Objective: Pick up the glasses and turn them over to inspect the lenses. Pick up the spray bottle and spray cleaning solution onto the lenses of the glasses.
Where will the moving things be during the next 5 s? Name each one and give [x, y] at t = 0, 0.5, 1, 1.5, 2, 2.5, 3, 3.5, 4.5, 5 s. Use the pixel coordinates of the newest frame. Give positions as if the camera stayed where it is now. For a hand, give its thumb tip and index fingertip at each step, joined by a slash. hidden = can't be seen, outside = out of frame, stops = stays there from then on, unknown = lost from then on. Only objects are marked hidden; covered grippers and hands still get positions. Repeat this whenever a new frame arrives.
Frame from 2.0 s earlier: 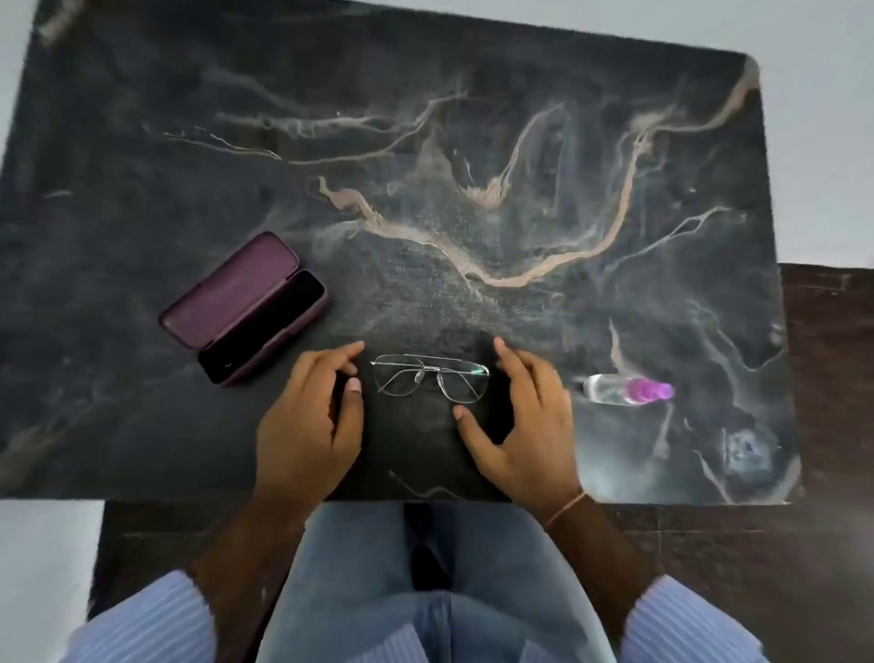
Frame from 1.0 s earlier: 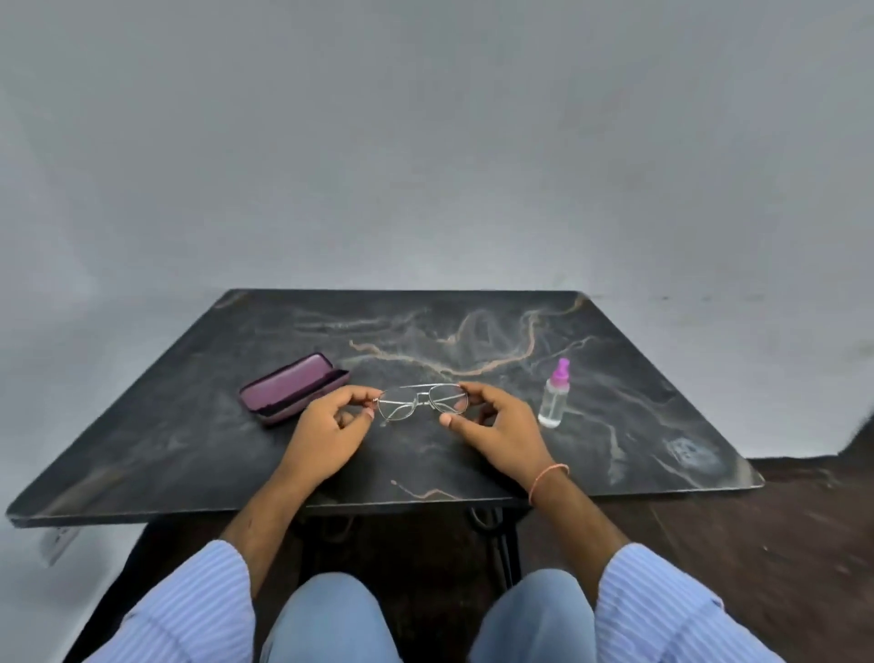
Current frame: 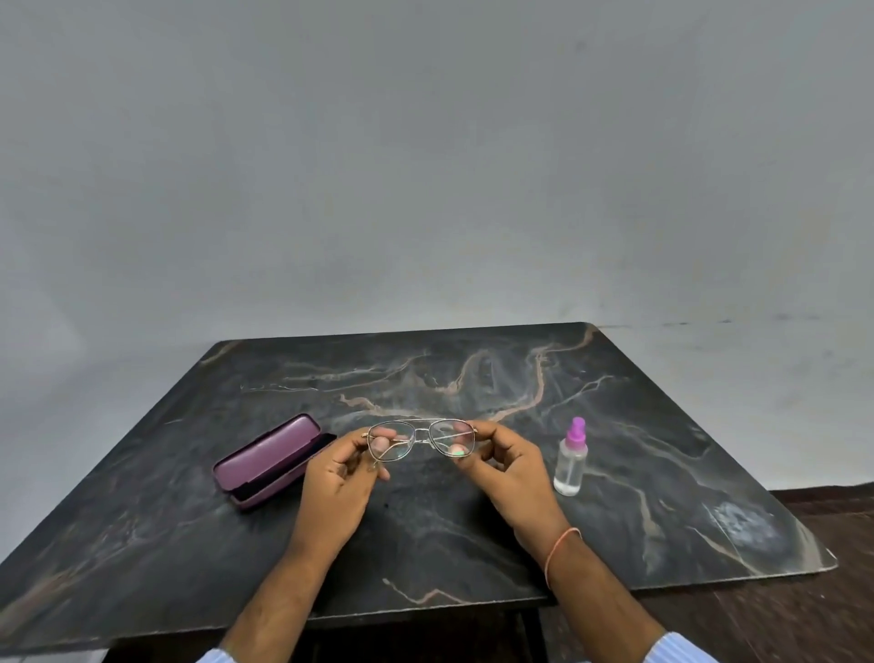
metal-framed glasses: [422, 437] [421, 442] [432, 438] [446, 439] [448, 438] [452, 445] [445, 445] [429, 432] stops
clear spray bottle with purple cap: [571, 459] [571, 459] [571, 459] [571, 459] [571, 459] [571, 459] [571, 459] [571, 459] [474, 455] [477, 461]
left hand: [382, 445]/[395, 435] [373, 451]/[386, 425] [376, 448]/[389, 431] [378, 460]/[390, 439] [384, 452]/[396, 443] [391, 457]/[406, 464] [390, 445]/[397, 464] [375, 436]/[387, 452] stops
right hand: [450, 450]/[456, 423] [463, 438]/[460, 429] [474, 438]/[470, 427] [490, 435]/[485, 424] [498, 426]/[499, 408] [503, 430]/[499, 411] [495, 434]/[496, 405] [546, 454]/[592, 414] [463, 467]/[464, 408] [469, 469]/[460, 424]

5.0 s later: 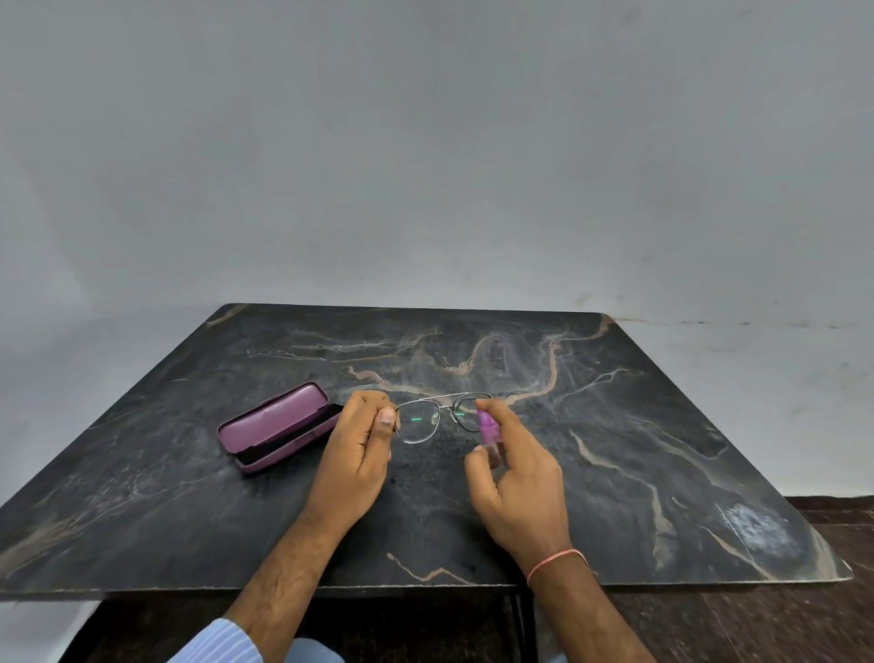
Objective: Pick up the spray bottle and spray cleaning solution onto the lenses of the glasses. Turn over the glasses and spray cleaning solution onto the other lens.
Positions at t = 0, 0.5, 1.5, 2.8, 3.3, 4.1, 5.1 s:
metal-framed glasses: [444, 414] [446, 415] [449, 415] [376, 356] [413, 390] [452, 500] [386, 414]
clear spray bottle with purple cap: [490, 444] [499, 439] [432, 460] [537, 473] [538, 458] stops
left hand: [388, 406]/[398, 429] [390, 406]/[402, 430] [391, 408]/[405, 426] [327, 390]/[349, 406] [359, 398]/[390, 411] [406, 454]/[414, 429] [339, 412]/[333, 394]
right hand: [483, 452]/[477, 405] [474, 443]/[494, 384] [414, 465]/[414, 417] [503, 448]/[504, 435] [406, 406]/[400, 429] [456, 376]/[452, 406] [479, 367]/[471, 399]

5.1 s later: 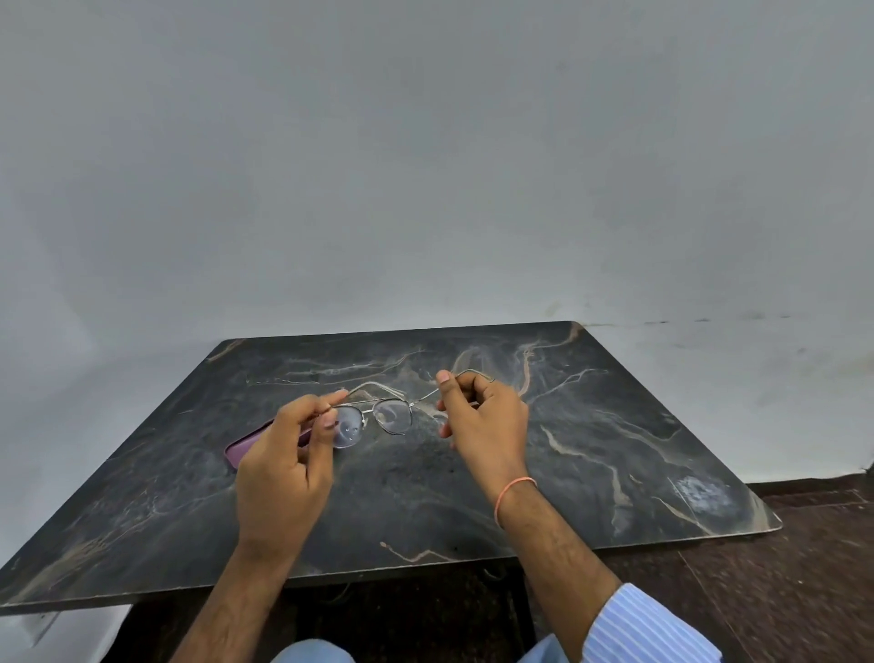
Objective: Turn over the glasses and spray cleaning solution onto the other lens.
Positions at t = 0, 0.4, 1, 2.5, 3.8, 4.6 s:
metal-framed glasses: [369, 416] [389, 401] [400, 413] stops
clear spray bottle with purple cap: [500, 444] [500, 444] [500, 444] [442, 430] [427, 428] [539, 436]
left hand: [328, 416]/[323, 401] [345, 387]/[343, 384] [358, 396]/[358, 394] [361, 397]/[362, 395] [360, 395]/[364, 389] [355, 399]/[356, 396]
right hand: [446, 372]/[442, 399] [466, 422]/[474, 407] [485, 452]/[513, 407] [433, 429]/[427, 400] [415, 431]/[414, 389] [506, 439]/[548, 401]

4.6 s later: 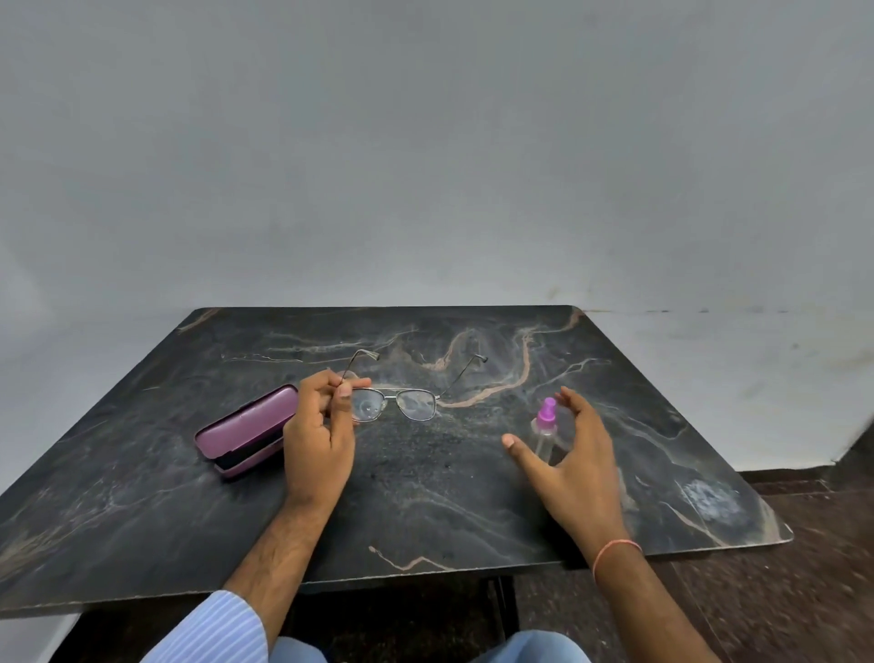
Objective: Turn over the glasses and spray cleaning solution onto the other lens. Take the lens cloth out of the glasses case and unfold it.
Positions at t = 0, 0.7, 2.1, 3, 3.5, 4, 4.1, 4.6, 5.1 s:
metal-framed glasses: [392, 401] [406, 425] [417, 445] [373, 459] stops
black lens cloth: [251, 446] [251, 446] [251, 446] [251, 446] [257, 454] [258, 436] [270, 423] [367, 438] [418, 477]
left hand: [345, 387]/[346, 384] [366, 398]/[366, 397] [348, 471]/[354, 442] [267, 468]/[242, 421] [272, 475]/[226, 409] [267, 465]/[224, 413] [266, 463]/[226, 413] [262, 448]/[235, 416] [411, 461]/[425, 486]
right hand: [511, 437]/[557, 397] [485, 403]/[466, 428] [484, 451]/[481, 454] [288, 427]/[304, 435] [279, 441]/[301, 423] [285, 419]/[289, 429] [291, 407]/[296, 413] [386, 417]/[387, 418] [422, 461]/[418, 434]

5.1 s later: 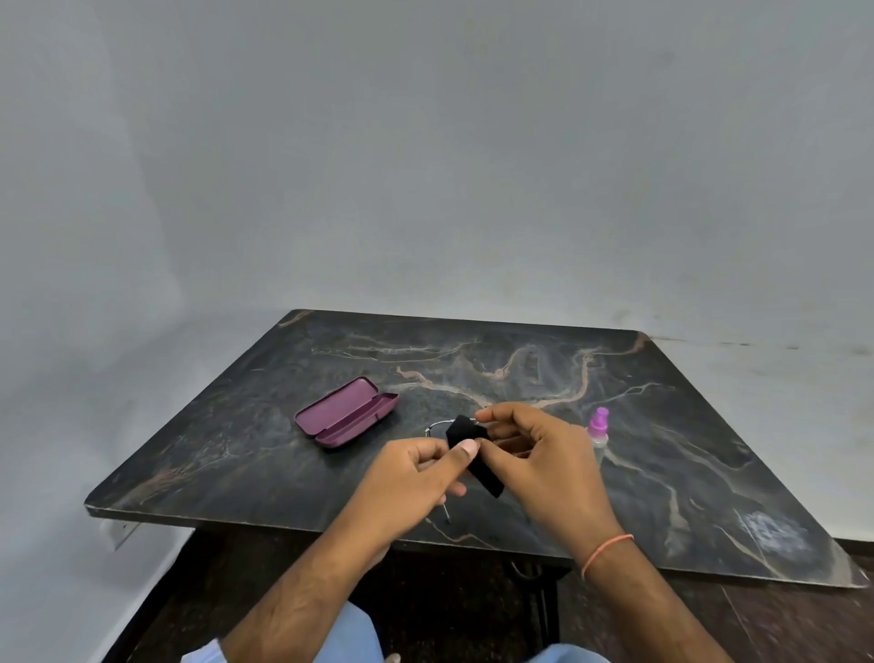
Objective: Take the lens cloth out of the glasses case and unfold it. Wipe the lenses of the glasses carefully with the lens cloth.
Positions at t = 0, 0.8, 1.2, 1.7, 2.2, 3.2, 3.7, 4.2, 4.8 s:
metal-framed glasses: [437, 428] [437, 428] [437, 428] [437, 428] [437, 428] [437, 428] [437, 428] [437, 428] [484, 423]
black lens cloth: [474, 452] [484, 463] [485, 464] [475, 462] [462, 452] [463, 463] [467, 470] [528, 473] [533, 482]
left hand: [468, 441]/[478, 465] [479, 433]/[488, 440] [487, 453]/[494, 451] [447, 448]/[476, 441] [466, 437]/[463, 412] [460, 451]/[457, 423] [445, 451]/[449, 426] [425, 446]/[436, 425] [437, 409]/[427, 414]
right hand: [477, 443]/[476, 419] [492, 438]/[489, 400] [494, 449]/[485, 406] [503, 447]/[501, 412] [487, 441]/[481, 444] [497, 442]/[482, 440] [480, 466]/[475, 454] [540, 465]/[530, 462] [549, 475]/[539, 471]

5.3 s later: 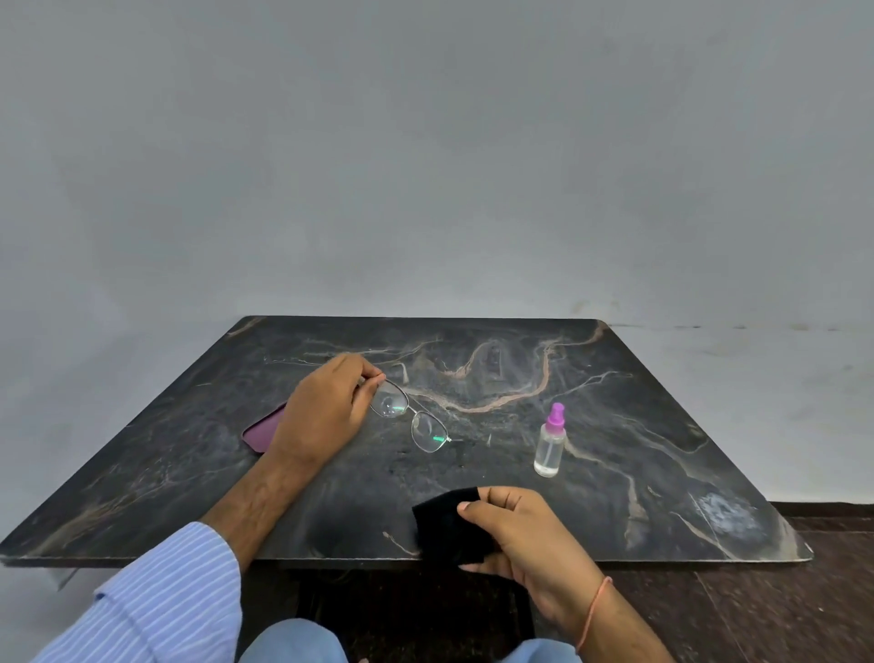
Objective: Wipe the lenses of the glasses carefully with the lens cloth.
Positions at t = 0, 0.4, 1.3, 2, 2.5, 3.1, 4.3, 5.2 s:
metal-framed glasses: [411, 414] [414, 408] [425, 421] [430, 433] [407, 414] [400, 423] [391, 421] [393, 424]
black lens cloth: [452, 526] [436, 438] [447, 433] [445, 433] [447, 433] [449, 431] [439, 450] [432, 445]
left hand: [376, 380]/[370, 382] [360, 391]/[359, 392] [383, 433]/[385, 424] [424, 481]/[417, 427] [400, 459]/[387, 411] stops
right hand: [460, 508]/[443, 512] [462, 423]/[445, 422] [466, 429]/[453, 429] [466, 431]/[452, 430] [456, 436]/[446, 428] [458, 437]/[449, 428] [456, 433]/[438, 431] [457, 432]/[434, 433]

